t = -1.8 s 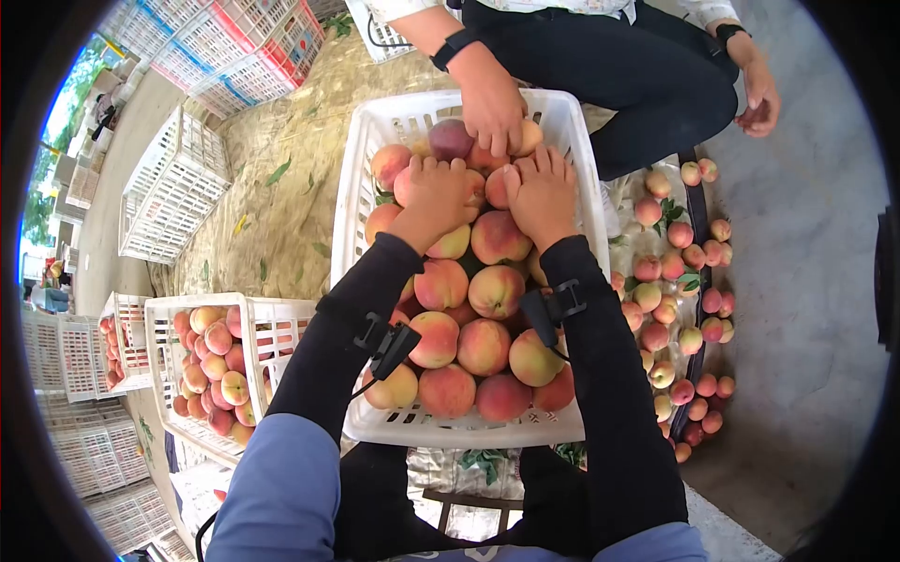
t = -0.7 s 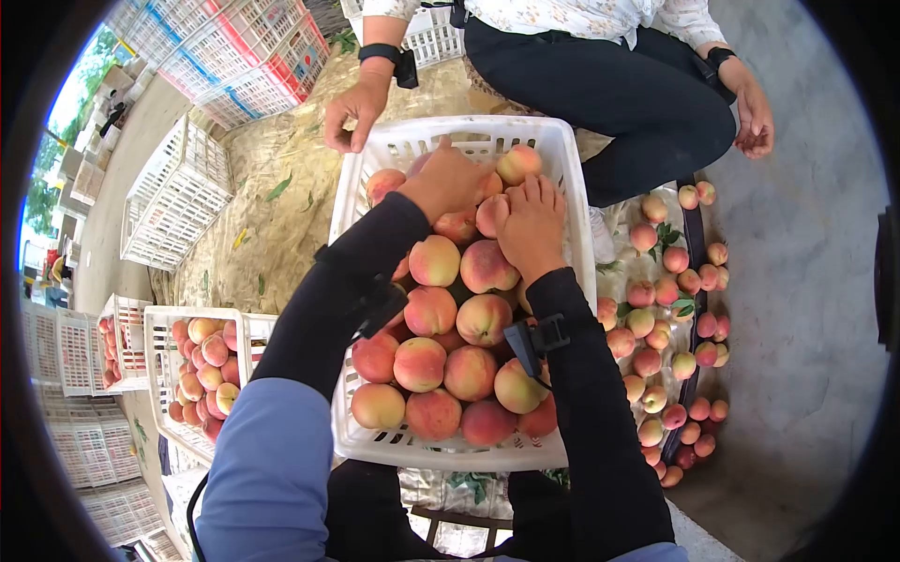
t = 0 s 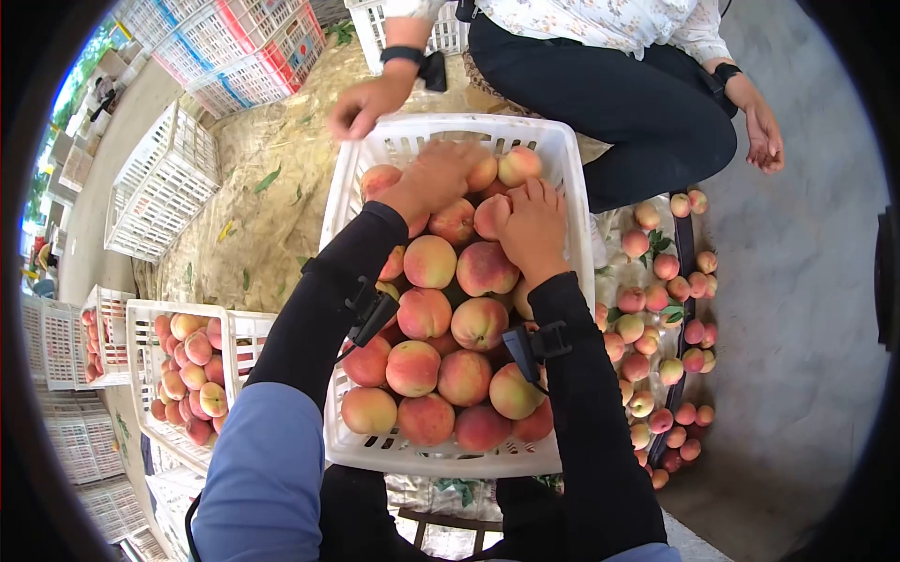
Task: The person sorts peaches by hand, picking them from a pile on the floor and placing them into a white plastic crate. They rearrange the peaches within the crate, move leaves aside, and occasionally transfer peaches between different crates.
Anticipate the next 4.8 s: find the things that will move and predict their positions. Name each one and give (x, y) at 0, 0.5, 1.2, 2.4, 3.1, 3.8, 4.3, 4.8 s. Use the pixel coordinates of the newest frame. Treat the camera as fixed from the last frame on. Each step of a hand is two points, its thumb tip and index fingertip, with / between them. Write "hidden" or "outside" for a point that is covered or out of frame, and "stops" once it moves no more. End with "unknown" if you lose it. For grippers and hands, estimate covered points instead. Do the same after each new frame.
small yellow-orange peach: (519, 166) (482, 163) (508, 167) (508, 164) (513, 166) stops
left hand: (463, 179)/(477, 153) (478, 193)/(476, 150) (474, 193)/(485, 166) (441, 194)/(443, 162) (495, 185)/(490, 154) (508, 187)/(525, 150) (524, 175)/(525, 154) (519, 170)/(522, 150)
right hand: (501, 199)/(514, 193) (512, 148)/(528, 157) (498, 155)/(519, 147) (504, 175)/(515, 143) (514, 164)/(524, 144) (510, 180)/(529, 155) (506, 241)/(506, 206) (541, 199)/(535, 173)

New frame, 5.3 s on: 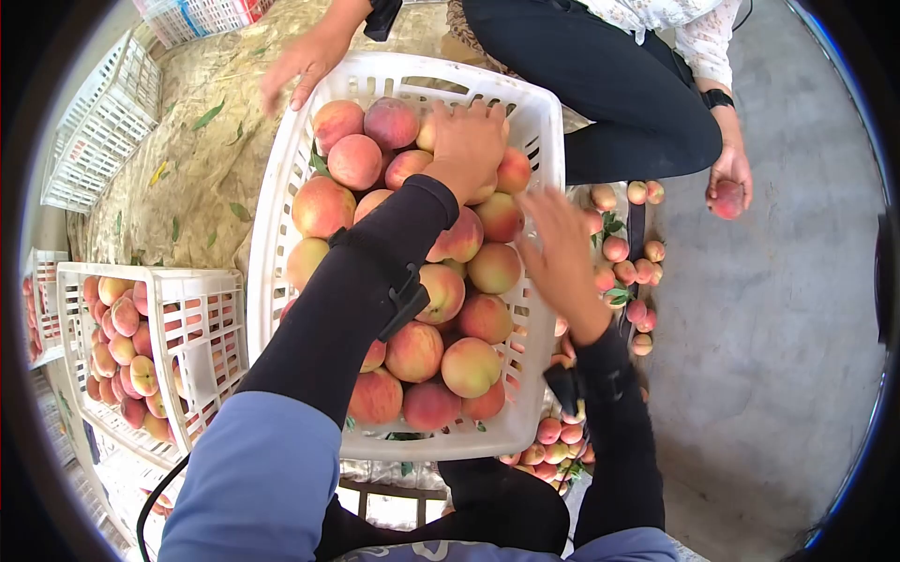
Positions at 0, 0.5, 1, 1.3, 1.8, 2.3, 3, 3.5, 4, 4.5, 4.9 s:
yellow-green peach with red blush: (471, 367) (471, 367) (471, 367) (469, 367) (470, 361) (469, 365) (465, 357) (471, 370) (467, 367) (451, 363) (463, 386)
left hand: (487, 141)/(491, 117) (383, 225)/(390, 172) (278, 313)/(244, 266) (278, 315)/(243, 267) (274, 311)/(242, 267) (385, 366)/(404, 337) (390, 361)/(423, 335) (388, 361)/(418, 336) (384, 364)/(409, 337) (386, 358)/(417, 334) (388, 357)/(417, 332)
right hand: (521, 244)/(520, 204) (542, 252)/(537, 230) (492, 290)/(503, 263) (460, 394)/(467, 350) (457, 391)/(475, 333) (482, 359)/(488, 332) (448, 385)/(487, 322) (490, 375)/(509, 339) (454, 383)/(469, 341) (437, 347)/(443, 331) (489, 345)/(486, 324)

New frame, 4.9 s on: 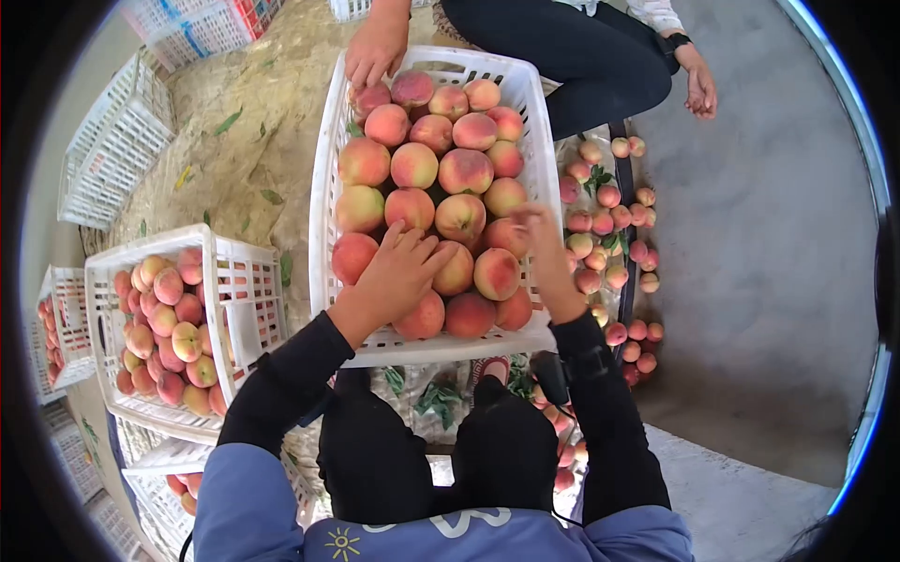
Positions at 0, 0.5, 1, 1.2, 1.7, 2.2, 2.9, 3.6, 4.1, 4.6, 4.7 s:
yellow-green peach with red blush: (496, 274) (492, 271) (516, 245) (517, 250) (499, 270) stops
left hand: (429, 270)/(452, 242) (427, 273)/(453, 243) (432, 273)/(457, 245) (370, 274)/(384, 233) (261, 427)/(251, 407) (183, 468)/(177, 451) (285, 507)/(270, 492) (315, 475)/(302, 457) (265, 526)/(240, 519) (264, 519)/(249, 512) (262, 516)/(248, 510)
right hand: (512, 230)/(506, 221) (485, 285)/(492, 240) (477, 263)/(494, 253) (475, 270)/(497, 249) (471, 280)/(489, 253) (145, 427)/(125, 343) (463, 392)/(468, 365) (491, 354)/(501, 332) (486, 332)/(500, 308) (503, 351)/(510, 330) (513, 343)/(510, 324)

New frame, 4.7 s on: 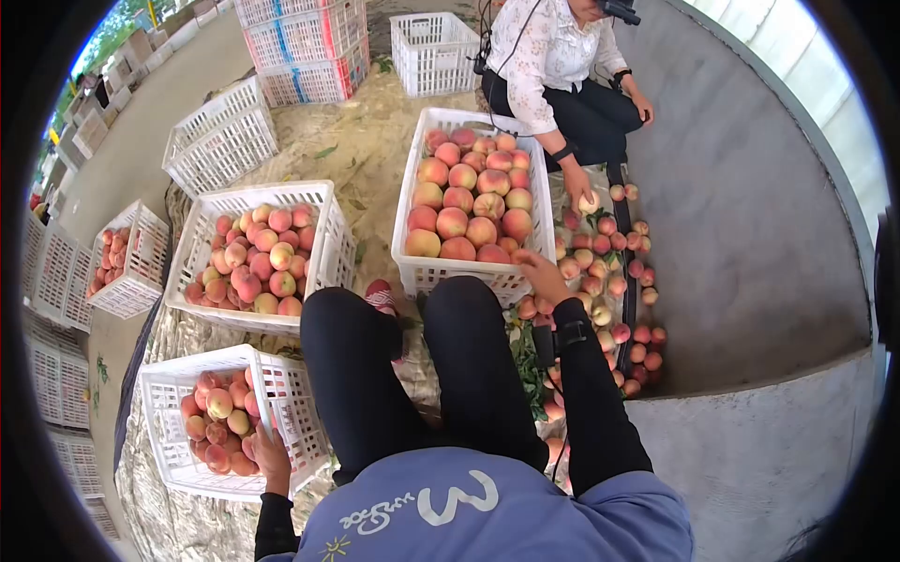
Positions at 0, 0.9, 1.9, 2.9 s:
left hand: (273, 431)/(263, 422) (273, 438)/(254, 426) (257, 435)/(243, 429) (268, 424)/(253, 420)
right hand: (519, 270)/(518, 261) (512, 222)/(516, 209) (534, 300)/(551, 286) (547, 219)/(546, 207)

